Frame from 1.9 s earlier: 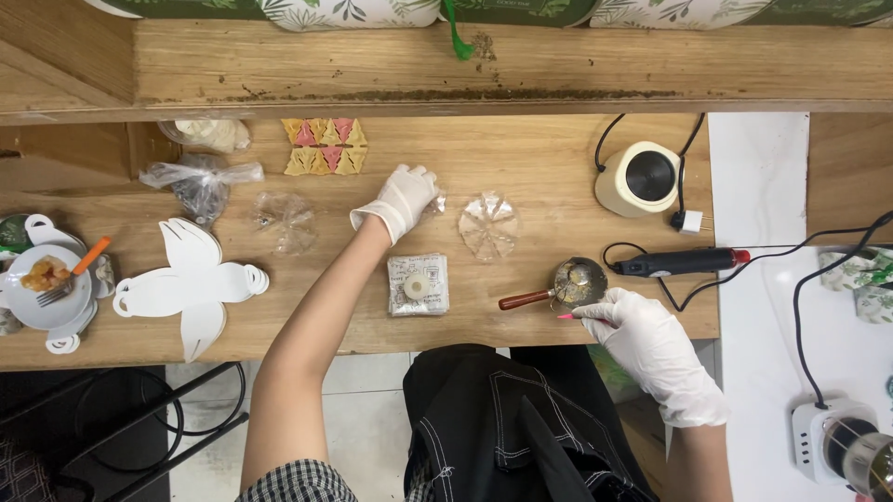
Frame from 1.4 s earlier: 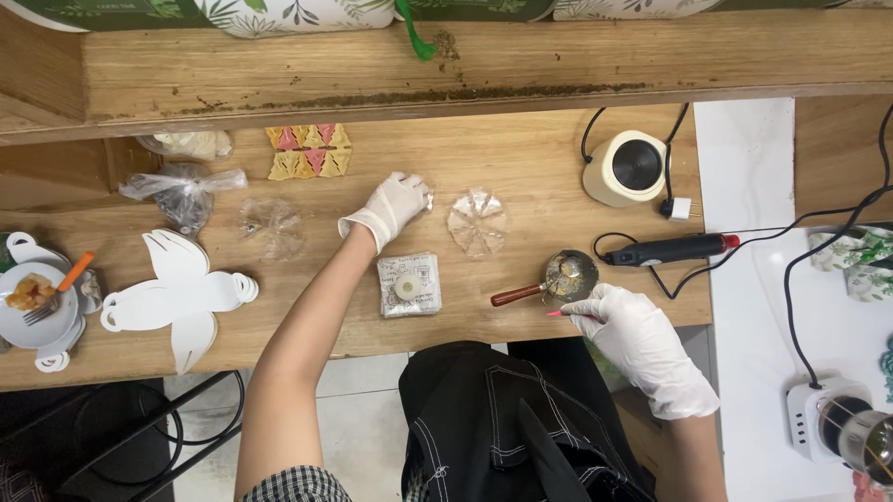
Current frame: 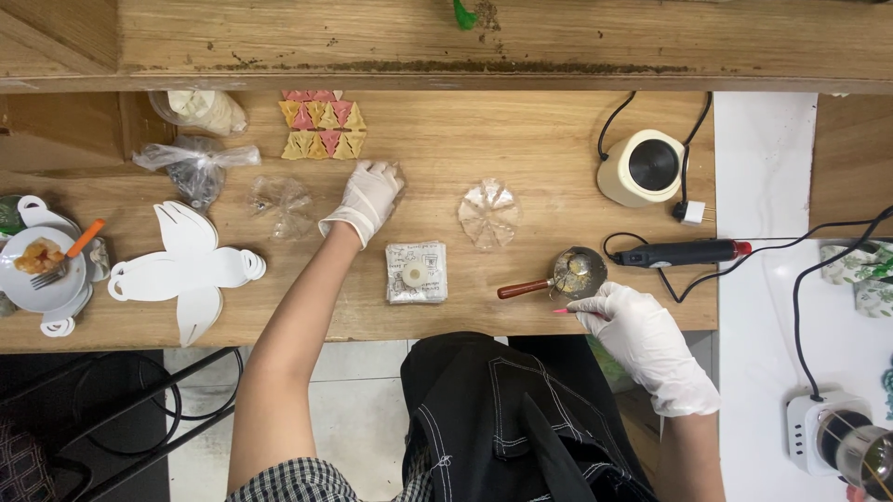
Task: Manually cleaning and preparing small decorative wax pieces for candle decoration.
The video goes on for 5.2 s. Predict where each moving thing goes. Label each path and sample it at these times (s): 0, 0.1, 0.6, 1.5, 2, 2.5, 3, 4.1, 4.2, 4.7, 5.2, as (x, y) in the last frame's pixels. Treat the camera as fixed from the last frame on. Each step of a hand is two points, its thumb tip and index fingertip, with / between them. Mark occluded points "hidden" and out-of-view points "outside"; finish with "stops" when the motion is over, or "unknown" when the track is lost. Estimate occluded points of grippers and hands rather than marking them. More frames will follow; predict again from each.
pink plastic scraping tool: (564, 311) (564, 311) (563, 312) (550, 309) (546, 302) (549, 301) (571, 255) (776, 278) (807, 257) (779, 236) (742, 238)
clear plastic mold piece with wax residue: (261, 199) (261, 199) (261, 199) (261, 199) (252, 212) (242, 214) (475, 240) (633, 265) (633, 260) (645, 248) (635, 252)
tiny metal wick tab: hidden hidden hidden hidden hidden hidden (476, 232) (692, 257) (709, 259) hidden hidden
left hand: (389, 206)/(395, 186) (389, 204)/(396, 185) (389, 208)/(398, 185) (380, 203)/(376, 175) (254, 217)/(238, 203) (257, 219)/(244, 219) (491, 258)/(458, 217) (719, 226)/(721, 228) (709, 214)/(714, 221) (726, 212)/(725, 204) (713, 216)/(707, 211)
right hand: (579, 316)/(572, 309) (579, 316)/(573, 309) (579, 316)/(571, 308) (567, 315)/(565, 305) (564, 308)/(555, 299) (566, 308)/(559, 300) (581, 266)/(579, 240) (751, 269)/(769, 255) (786, 262)/(797, 239) (793, 245)/(798, 246) (747, 245)/(770, 249)

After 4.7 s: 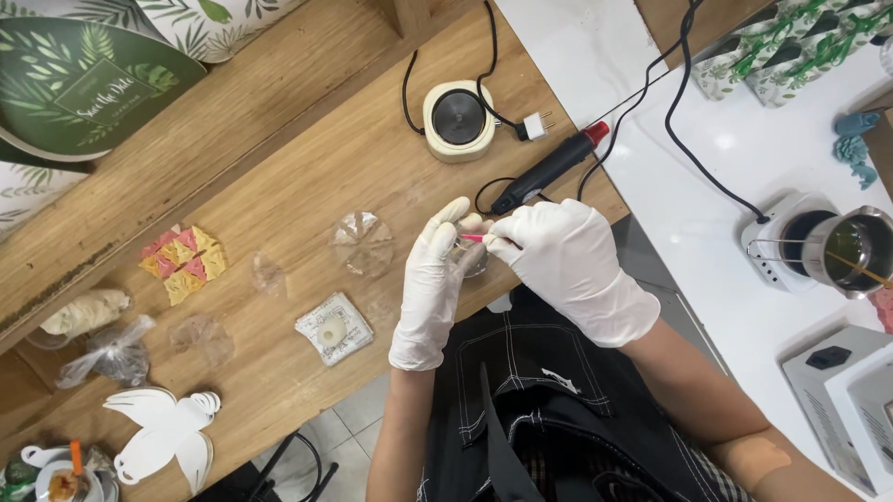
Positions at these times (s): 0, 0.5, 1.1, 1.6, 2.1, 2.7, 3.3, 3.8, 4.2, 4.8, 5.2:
pink plastic scraping tool: (476, 238) (475, 238) (470, 236) (484, 220) (693, 187) (535, 214) (483, 220) (554, 189) (674, 185) (690, 184) (532, 231)
clear plastic mold piece with wax residue: (465, 247) (471, 246) (446, 250) (454, 238) (526, 256) (488, 283) (465, 275) (460, 271) (456, 268) (451, 264) (454, 258)
tiny metal wick tab: hidden hidden hidden (456, 233) hidden hidden hidden hidden (657, 194) (649, 208) (649, 208)
left hand: (441, 226)/(460, 204) (450, 224)/(468, 206) (420, 229)/(439, 214) (428, 218)/(451, 203) (509, 230)/(527, 231) (482, 249)/(499, 245) (465, 255)/(479, 253) (488, 256)/(493, 255) (460, 259)/(450, 258) (432, 239)/(445, 240) (440, 241)/(453, 227)
right hand: (491, 241)/(500, 237) (484, 240)/(506, 234) (470, 248)/(487, 238) (471, 239)/(473, 223) (672, 199)/(665, 208) (534, 232)/(523, 240) (485, 237)/(478, 245) (544, 213)/(537, 219) (664, 191)/(672, 191) (676, 187)/(688, 186) (545, 232)/(542, 235)

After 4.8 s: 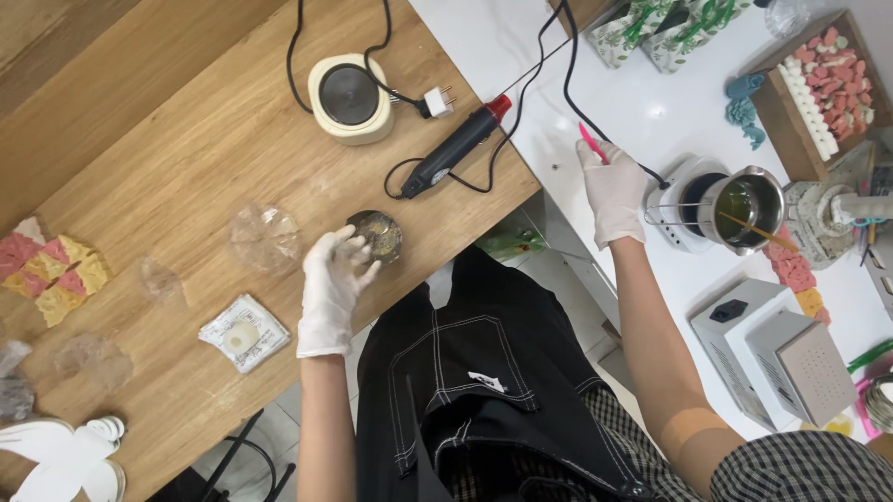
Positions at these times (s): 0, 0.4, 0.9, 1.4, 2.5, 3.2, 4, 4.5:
pink plastic scraping tool: (593, 144) (429, 215) (377, 244) (349, 238) (341, 230) (333, 224) (332, 230) (337, 234)
clear plastic mold piece with wax residue: (354, 258) (361, 249) (368, 246) (353, 241) (345, 233) (351, 236) (348, 240) (352, 245)
left hand: (333, 233)/(351, 230) (343, 232)/(359, 215) (341, 229)/(356, 210) (328, 237)/(344, 206) (312, 211)/(359, 206) (328, 212)/(344, 202) (321, 219)/(337, 205) (332, 221)/(344, 215)
right hand: (579, 148)/(593, 145) (442, 215)/(442, 218) (382, 248)/(390, 242) (360, 243)/(374, 241) (351, 226)/(362, 221) (341, 228)/(350, 224) (344, 232)/(338, 228) (347, 235)/(343, 229)

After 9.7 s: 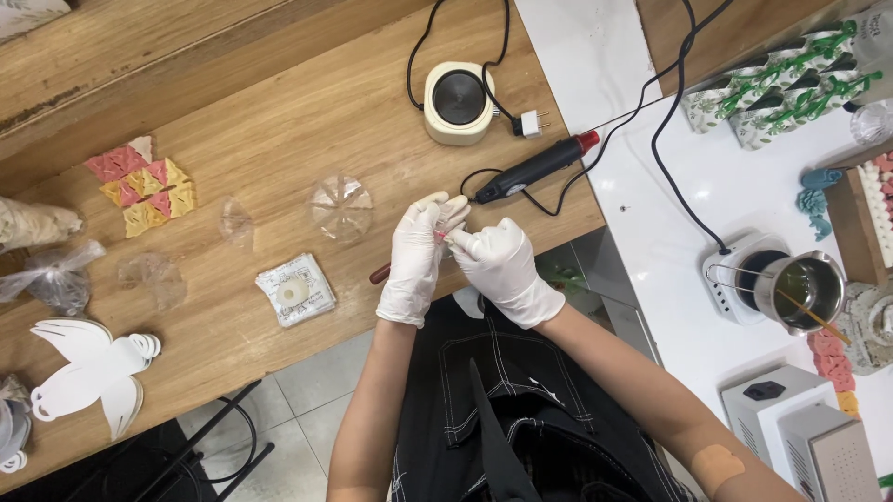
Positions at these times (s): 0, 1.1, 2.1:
pink plastic scraping tool: (441, 236) (448, 225) (455, 222)
left hand: (431, 203)/(444, 195) (433, 204)/(447, 198) (438, 216)/(455, 212)
right hand: (452, 240)/(452, 240) (457, 237)/(457, 232) (468, 230)/(469, 228)

